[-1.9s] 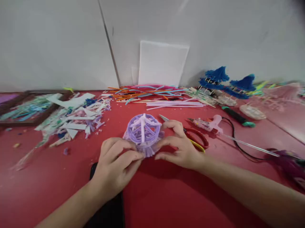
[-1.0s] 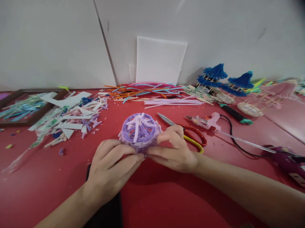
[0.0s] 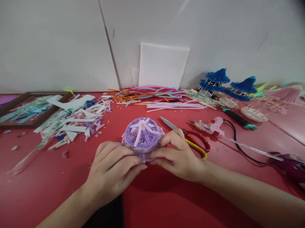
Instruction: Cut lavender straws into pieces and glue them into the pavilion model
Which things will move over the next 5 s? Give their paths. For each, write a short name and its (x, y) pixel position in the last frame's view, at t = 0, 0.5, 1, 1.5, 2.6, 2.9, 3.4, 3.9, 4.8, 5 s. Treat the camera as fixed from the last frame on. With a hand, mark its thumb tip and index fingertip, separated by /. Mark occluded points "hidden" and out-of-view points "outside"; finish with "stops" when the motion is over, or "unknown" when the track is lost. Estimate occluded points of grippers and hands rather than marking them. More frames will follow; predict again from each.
lavender pavilion model: (143, 139) (142, 139) (142, 139) (142, 138) (140, 138) (140, 138) (140, 138) (140, 139) (138, 139) (137, 138)
left hand: (142, 161)/(140, 163) (141, 158)/(145, 161) stops

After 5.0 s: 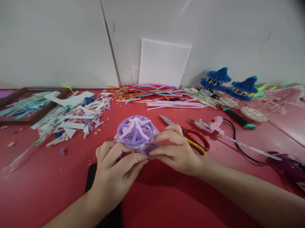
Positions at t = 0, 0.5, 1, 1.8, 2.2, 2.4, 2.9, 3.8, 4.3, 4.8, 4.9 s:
lavender pavilion model: (136, 136) (136, 135) (141, 136) (142, 137) (142, 137) (142, 137) (141, 136) (139, 135) (139, 137) (137, 134) (138, 129)
left hand: (140, 156)/(145, 158) (138, 154)/(145, 157) (141, 155)/(147, 155) (144, 157)/(147, 157) (143, 156)/(145, 157) (141, 156)/(145, 157) (143, 157)/(148, 157) (142, 156)/(147, 156) (139, 158)/(119, 133) (140, 154)/(134, 137) (143, 148)/(134, 129)
right hand: (152, 154)/(149, 156) (150, 152)/(146, 154) (151, 157)/(151, 159) (156, 155)/(154, 156) (154, 155)/(154, 156) (157, 156)/(155, 153) (155, 152)/(153, 158) (151, 152)/(151, 156) (150, 157)/(147, 155) (149, 154)/(148, 153) (152, 146)/(150, 145)

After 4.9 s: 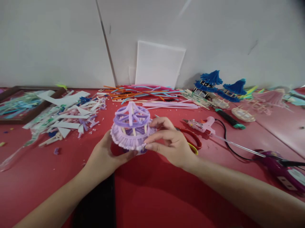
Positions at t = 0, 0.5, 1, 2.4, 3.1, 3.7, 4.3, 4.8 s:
lavender pavilion model: (132, 128) (139, 78) (139, 89) (138, 88) (140, 87) (140, 85) (134, 81) (131, 83)
left hand: (138, 147)/(130, 128) (139, 99)/(134, 87) (139, 116)/(134, 93) (145, 118)/(133, 93) (145, 118)/(135, 89) (146, 119)/(129, 83) (143, 115)/(119, 80) (141, 117)/(118, 85)
right hand: (145, 144)/(144, 143) (189, 56)/(179, 65) (156, 93)/(156, 91) (163, 94)/(160, 100) (159, 96)/(160, 104) (163, 100)/(161, 108) (158, 106)/(155, 111) (153, 110)/(152, 114)

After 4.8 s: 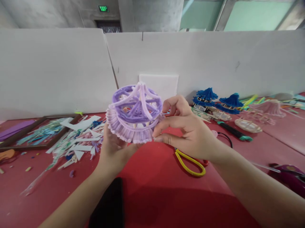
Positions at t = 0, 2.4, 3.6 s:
lavender pavilion model: (137, 114) hidden (141, 122)
right hand: (155, 134)/(154, 138) (162, 116)/(166, 128) (155, 141)/(156, 141)

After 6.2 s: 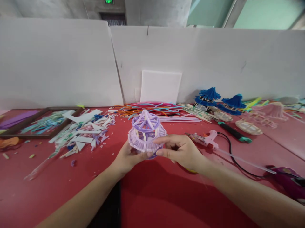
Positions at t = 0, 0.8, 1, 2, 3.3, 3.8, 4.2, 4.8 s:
left hand: (153, 153)/(149, 137) (154, 156)/(147, 140) (155, 157)/(148, 141) (153, 156)/(146, 140) (155, 162)/(150, 138) (153, 161)/(148, 139) (155, 159)/(149, 137) (155, 166)/(154, 136)
right hand: (156, 152)/(151, 146) (158, 160)/(156, 158) (157, 160)/(154, 159) (156, 159)/(154, 157) (166, 158)/(162, 157) (163, 158)/(163, 157) (162, 155)/(163, 155) (165, 157)/(162, 155)

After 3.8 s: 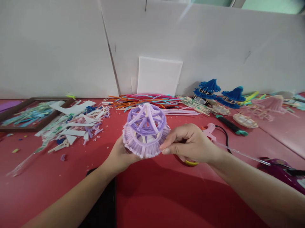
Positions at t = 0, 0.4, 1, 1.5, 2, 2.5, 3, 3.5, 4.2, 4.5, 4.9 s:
left hand: (150, 155)/(144, 132) (152, 153)/(145, 130) (152, 161)/(150, 129) (150, 154)/(145, 135) (148, 150)/(147, 134) (148, 149)/(145, 135) (148, 151)/(144, 126) (147, 150)/(142, 125) (152, 151)/(150, 134) (153, 154)/(151, 136) (152, 151)/(149, 136)
right hand: (161, 152)/(161, 152) (160, 149)/(161, 150) (163, 152)/(160, 149) (157, 156)/(157, 155) (160, 150)/(156, 146) (157, 146)/(157, 146) (161, 151)/(160, 148) (160, 150)/(159, 146) (155, 153)/(151, 147) (155, 156)/(152, 154) (152, 153)/(152, 151)

